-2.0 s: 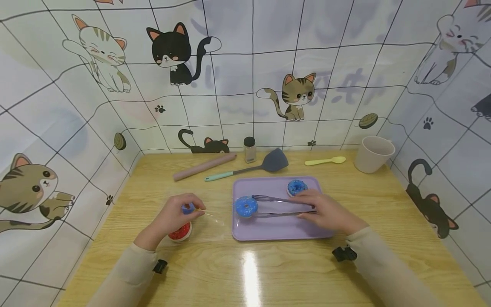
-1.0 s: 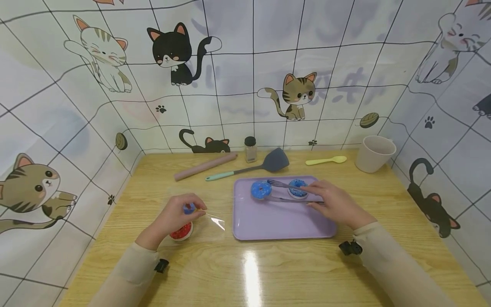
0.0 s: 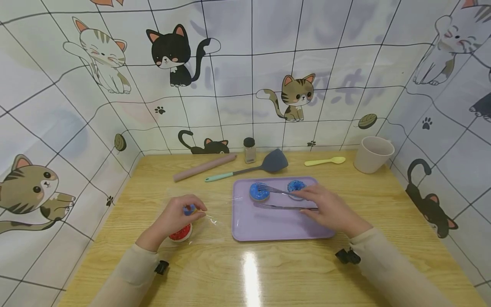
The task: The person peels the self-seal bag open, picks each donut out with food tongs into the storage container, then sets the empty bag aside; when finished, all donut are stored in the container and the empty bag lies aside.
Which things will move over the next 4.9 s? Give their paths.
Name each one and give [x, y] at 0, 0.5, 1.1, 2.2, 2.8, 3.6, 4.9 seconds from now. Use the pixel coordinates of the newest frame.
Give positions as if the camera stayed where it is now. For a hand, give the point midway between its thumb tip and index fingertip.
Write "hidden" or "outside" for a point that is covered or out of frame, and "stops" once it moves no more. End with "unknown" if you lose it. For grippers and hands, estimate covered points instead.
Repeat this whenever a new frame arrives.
metal food tongs: [287, 200] [266, 215] [245, 216] [220, 224] [214, 222] [218, 222] [270, 215]
red frosted donut: [180, 232] [180, 232] [180, 232] [180, 232] [180, 231] [187, 228] [235, 216]
right hand: [299, 203] [279, 215] [256, 216] [230, 223] [227, 222] [232, 221] [284, 216]

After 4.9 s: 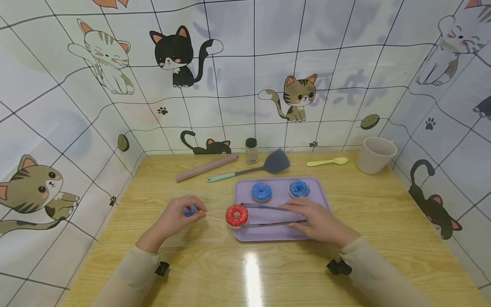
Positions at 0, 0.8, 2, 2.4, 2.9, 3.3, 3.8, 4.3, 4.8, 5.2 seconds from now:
metal food tongs: [272, 216] [319, 216] [344, 223] [330, 216] [292, 213] [266, 216] [242, 215] [225, 212] [218, 211] [217, 210]
red frosted donut: [237, 216] [280, 212] [302, 217] stops
right hand: [286, 217] [333, 217] [355, 225] [342, 218] [304, 216] [278, 217] [254, 217] [237, 214] [232, 213] [230, 213]

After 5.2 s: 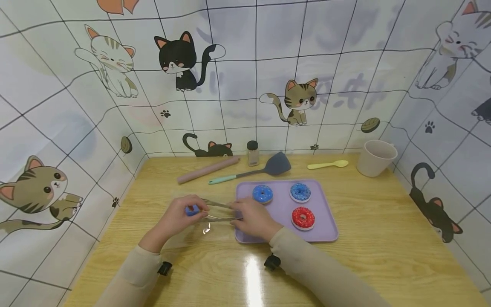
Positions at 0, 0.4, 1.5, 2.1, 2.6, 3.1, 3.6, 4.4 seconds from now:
metal food tongs: [219, 211] [222, 213] [269, 219] [293, 217] [301, 220] [309, 218] [343, 203] [368, 202]
clear self-seal bag: [199, 222] [200, 222] [200, 223] [198, 221] [197, 220] [198, 219] [200, 216] [199, 208]
blue frosted donut: [192, 211] [192, 211] [234, 217] [257, 214] [264, 218] stops
left hand: [211, 214] [210, 214] [206, 214] [203, 213] stops
right hand: [232, 214] [236, 215] [281, 222] [305, 221] [313, 222] [321, 222] [355, 210] [383, 211]

